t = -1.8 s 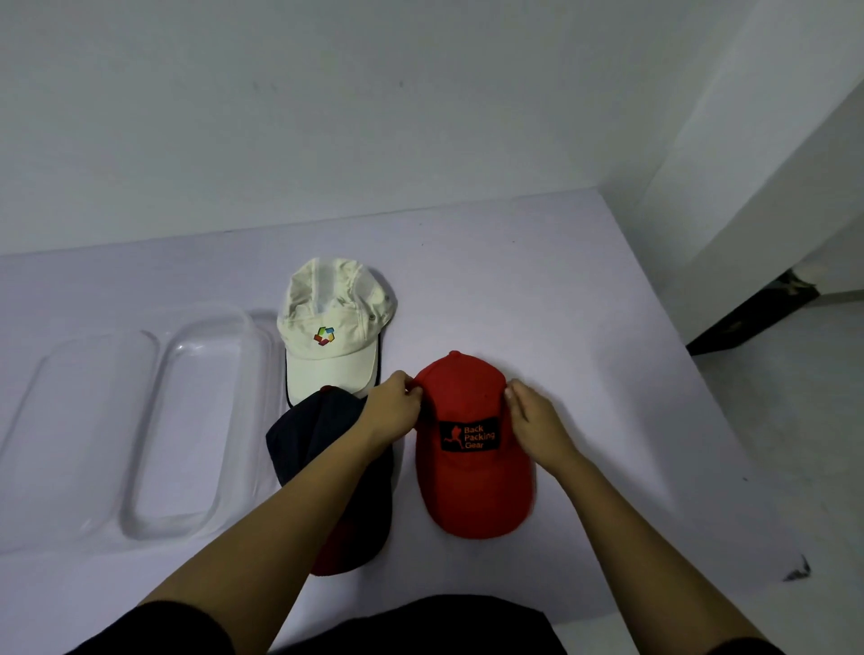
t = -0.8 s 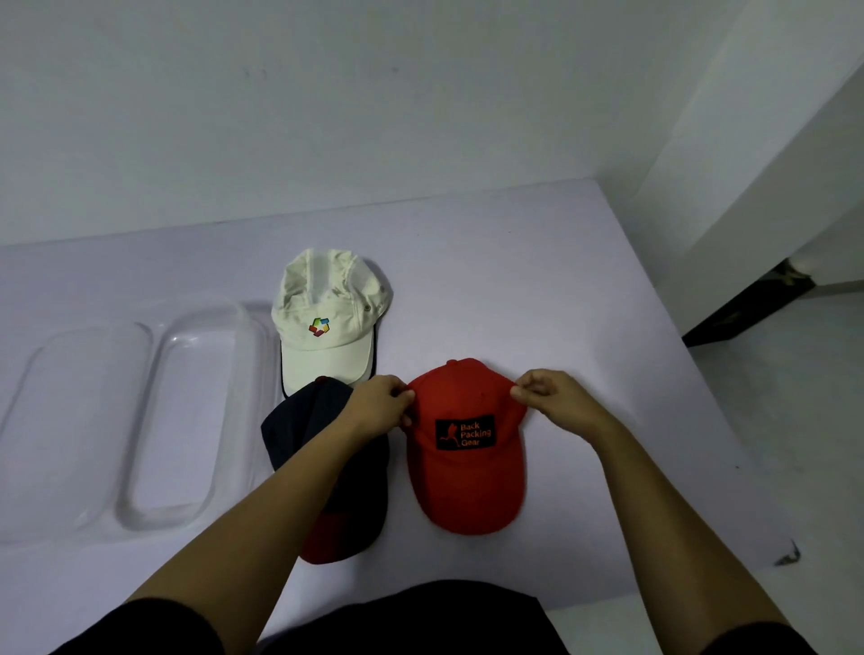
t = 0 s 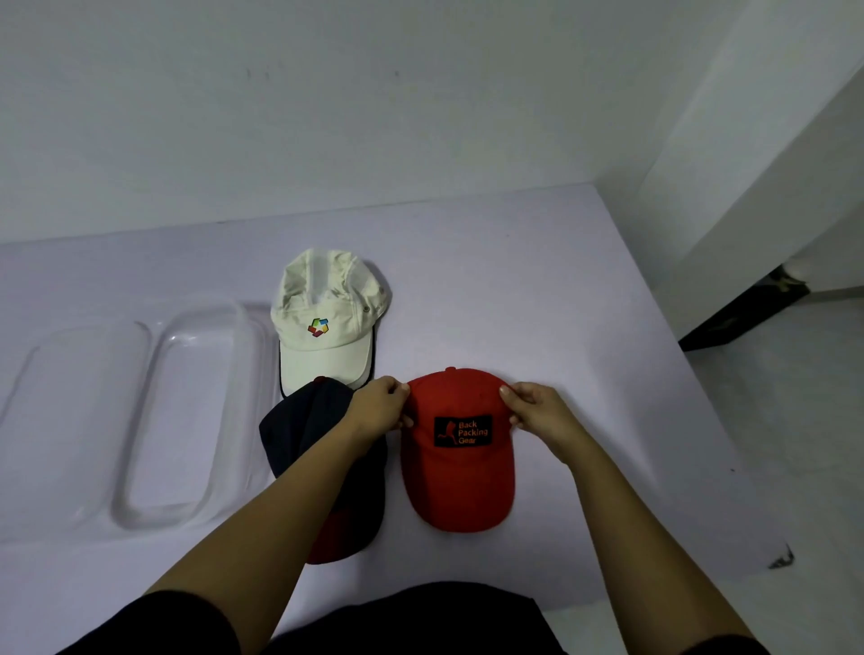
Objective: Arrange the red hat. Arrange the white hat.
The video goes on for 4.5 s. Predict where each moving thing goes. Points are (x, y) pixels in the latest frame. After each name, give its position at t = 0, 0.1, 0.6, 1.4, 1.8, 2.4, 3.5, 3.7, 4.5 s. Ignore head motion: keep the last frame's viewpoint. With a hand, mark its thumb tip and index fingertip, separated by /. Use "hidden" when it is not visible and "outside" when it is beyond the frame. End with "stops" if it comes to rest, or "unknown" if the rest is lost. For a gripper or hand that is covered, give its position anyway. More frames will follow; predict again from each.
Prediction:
red cap with black patch: (459, 446) (460, 445) (438, 449) stops
white cap with colorful logo: (327, 321) (327, 321) (327, 321) (303, 298) (311, 281) (275, 258) (167, 304) (160, 308) (84, 301)
left hand: (403, 384)/(409, 400) (402, 386)/(407, 400) (357, 325)/(362, 314) (279, 342)/(298, 324) (313, 361)/(308, 303) (292, 324)/(287, 272) (207, 350)/(158, 285) (203, 333)/(191, 294) (176, 370)/(109, 288)
right hand: (500, 387)/(494, 396) (498, 385)/(495, 394) (503, 322)/(498, 323) (351, 351)/(332, 305) (344, 360)/(337, 300) (336, 312)/(343, 257) (269, 363)/(267, 273) (234, 353)/(256, 287) (225, 378)/(205, 263)

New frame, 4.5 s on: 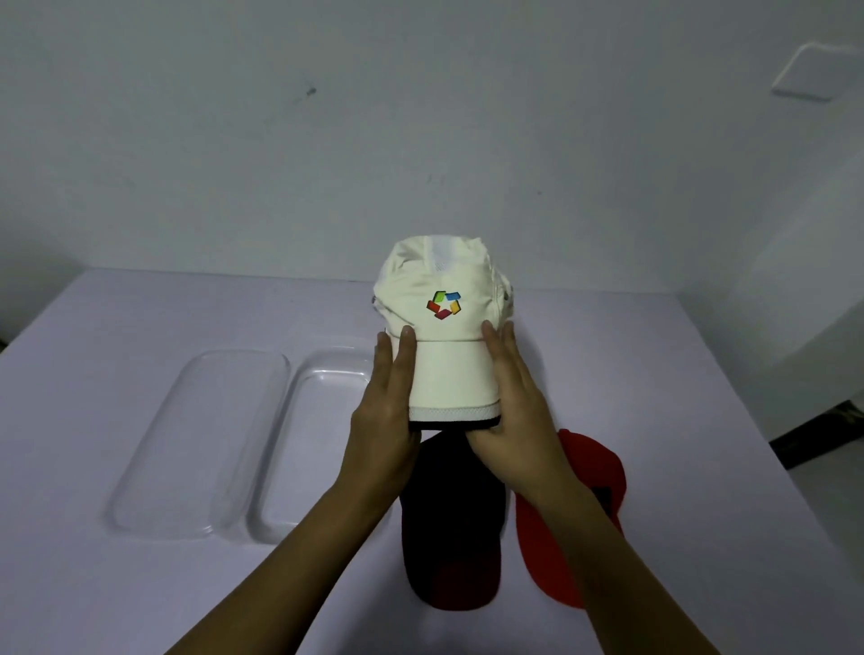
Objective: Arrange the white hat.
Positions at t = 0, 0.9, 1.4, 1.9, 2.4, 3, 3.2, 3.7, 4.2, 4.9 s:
white cap with colorful logo: (445, 331) (468, 337) (458, 374) (446, 405) (451, 418) (468, 418) (461, 434) (455, 449) (458, 421) (473, 380)
left hand: (434, 393)/(405, 323) (416, 419)/(409, 322) (419, 302)/(435, 306) (418, 312)/(428, 337) (434, 335)/(420, 359) (454, 344)/(441, 324) (459, 371)/(448, 371) (451, 328)/(417, 375) (435, 298)/(429, 349) (422, 346)/(455, 334)
right hand: (453, 408)/(485, 316) (478, 411)/(478, 352) (470, 434)/(469, 375) (504, 353)/(502, 314) (477, 353)/(512, 363) (493, 337)/(485, 330) (488, 353)/(490, 363) (489, 319)/(505, 374) (517, 347)/(488, 355) (570, 315)/(510, 313)

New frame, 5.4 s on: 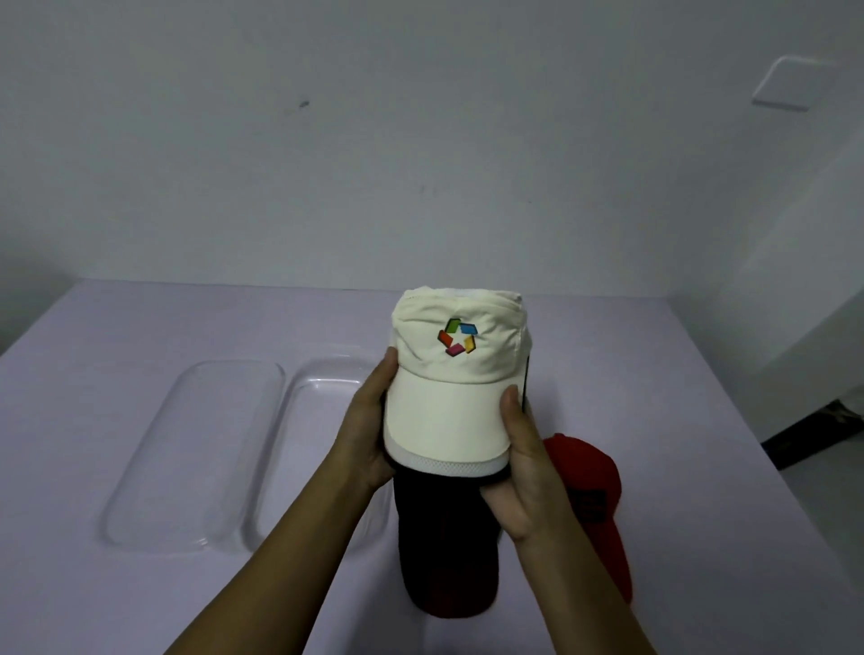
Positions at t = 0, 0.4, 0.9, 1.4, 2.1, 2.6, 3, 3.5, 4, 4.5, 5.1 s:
white cap with colorful logo: (456, 380) (460, 375) (451, 389) (447, 401) (450, 397) (449, 399) (447, 402) (449, 405) (448, 409) (468, 367) (464, 371)
left hand: (408, 348)/(441, 350) (431, 387)/(445, 368) (399, 355)/(393, 325) (408, 333)/(407, 327) (434, 315)/(425, 343) (460, 319)/(446, 334) (496, 334)/(459, 341) (495, 327)/(465, 322) (522, 290)/(470, 334) (442, 374)/(450, 376) (448, 383)/(451, 379)
right hand: (501, 384)/(482, 357) (507, 390)/(474, 371) (472, 432)/(455, 407) (481, 436)/(456, 416) (479, 433)/(458, 411) (478, 435)/(458, 413) (468, 433)/(449, 416) (462, 435)/(443, 414) (475, 453)/(443, 417) (504, 396)/(485, 381) (481, 395)/(501, 389)

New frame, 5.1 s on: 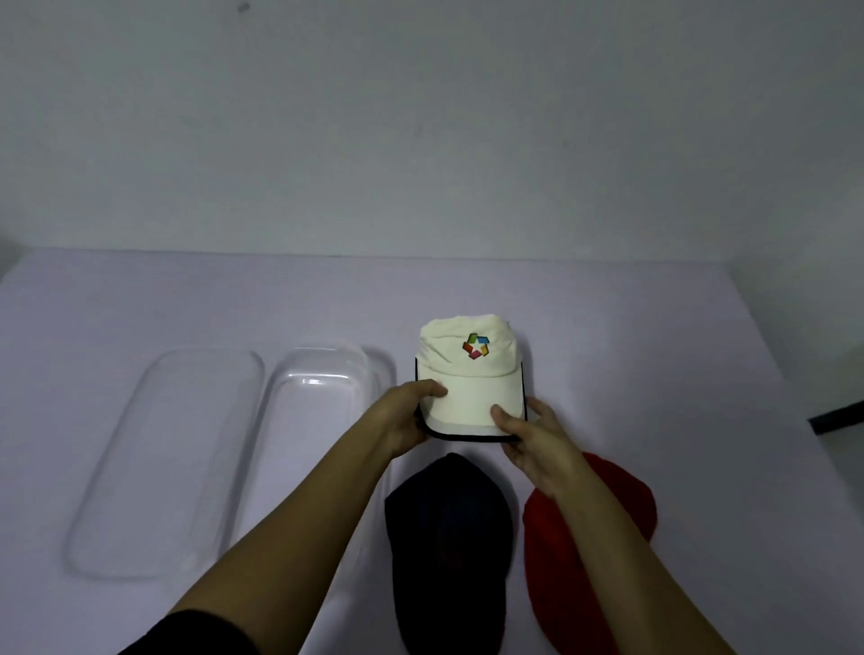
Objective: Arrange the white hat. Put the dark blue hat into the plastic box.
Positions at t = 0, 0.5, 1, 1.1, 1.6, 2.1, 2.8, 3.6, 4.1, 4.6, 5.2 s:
red cap with black patch: (574, 560) (574, 560) (574, 560) (574, 560) (574, 560) (574, 560) (574, 560) (605, 550) (608, 538) stops
white cap with colorful logo: (470, 377) (461, 394) (460, 390) (460, 391) (462, 393) (462, 394) (461, 385) stops
left hand: (449, 398)/(453, 388) (444, 390)/(421, 391) (443, 346)/(446, 332) (449, 345)/(454, 342) (434, 350)/(432, 355) (415, 348)/(420, 346) (539, 460)/(518, 420) (555, 495)/(554, 493) (451, 534)/(392, 480) (449, 559)/(434, 519) (427, 519)/(433, 482)
right hand: (489, 411)/(515, 395) (468, 424)/(500, 401) (481, 348)/(472, 331) (472, 351)/(465, 343) (484, 357)/(489, 349) (497, 357)/(501, 347) (597, 438)/(589, 402) (662, 490)/(650, 495) (479, 578)/(506, 484) (461, 564)/(470, 511) (445, 512)/(446, 460)

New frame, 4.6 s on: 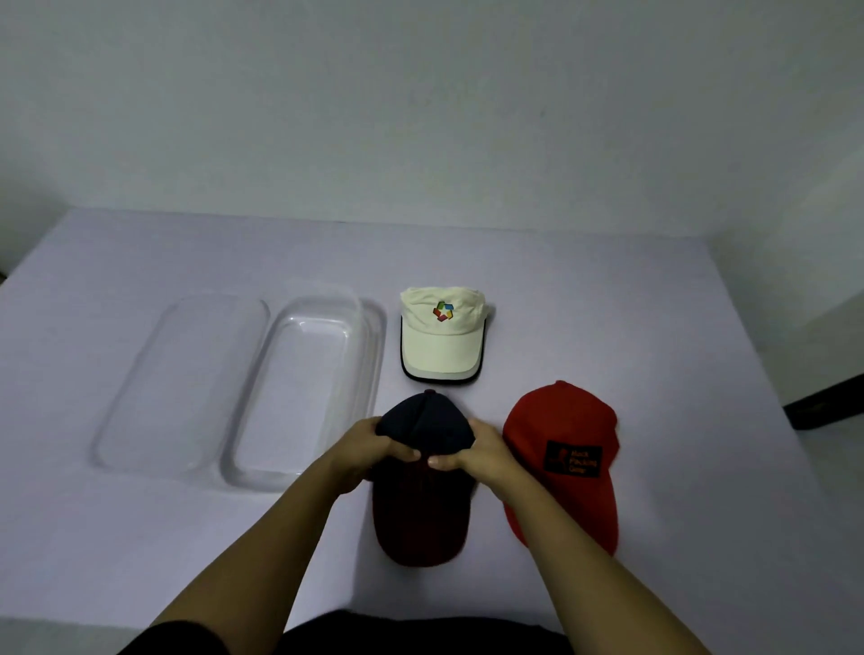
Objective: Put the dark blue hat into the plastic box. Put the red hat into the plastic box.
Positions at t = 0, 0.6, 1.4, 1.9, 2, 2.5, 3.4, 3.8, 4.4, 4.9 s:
red cap with black patch: (566, 463) (566, 463) (566, 463) (566, 463) (566, 463) (560, 471) (290, 329) (143, 239) (240, 271) (286, 331)
dark blue cap with red brim: (423, 475) (410, 443) (282, 413) (283, 422) (283, 422) (283, 422) (283, 422) (274, 419) (256, 415) (265, 414)
left hand: (416, 461)/(409, 436) (391, 404)/(401, 383) (277, 389)/(286, 374) (300, 334)/(280, 289) (354, 343)/(340, 299) (564, 443)/(538, 411) (273, 299)/(285, 281) (134, 227)/(153, 197) (244, 267)/(255, 252) (277, 356)/(292, 352)
right hand: (427, 466)/(441, 430) (406, 399)/(412, 363) (315, 458)/(344, 418) (348, 402)/(383, 370) (404, 391)/(432, 358) (566, 456)/(582, 403) (339, 318)/(383, 282) (256, 398)/(319, 337) (254, 405)/(259, 385) (266, 386)/(283, 373)

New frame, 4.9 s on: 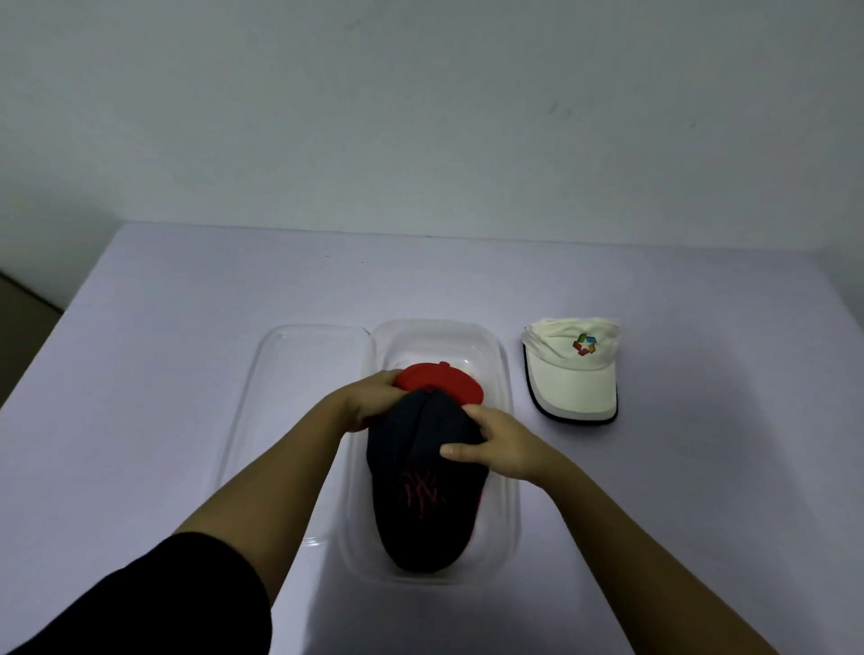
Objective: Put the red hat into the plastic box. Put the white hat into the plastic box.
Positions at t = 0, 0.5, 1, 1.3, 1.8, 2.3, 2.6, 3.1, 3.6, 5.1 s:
red cap with black patch: (440, 381) (429, 377) (429, 377) (429, 377) (437, 378) (432, 388) (448, 417) stops
white cap with colorful logo: (572, 369) (572, 369) (572, 369) (572, 369) (572, 369) (572, 369) (572, 369) (571, 370) (569, 346) (444, 357)
left hand: (423, 406)/(427, 396) (372, 440)/(388, 435) (367, 418)/(377, 419) (356, 405)/(372, 385) (380, 381)/(383, 388) (382, 383)/(379, 374) (468, 325)/(461, 309) (582, 347)/(563, 317) (580, 325)/(569, 321) (428, 374)/(423, 373)
right hand: (439, 450)/(440, 428) (482, 437)/(478, 435) (487, 429)/(487, 430) (493, 419)/(482, 403) (472, 398)/(471, 380) (476, 401)/(474, 375) (504, 393)/(508, 366) (560, 407)/(615, 363) (560, 397)/(611, 351) (489, 371)/(488, 331)

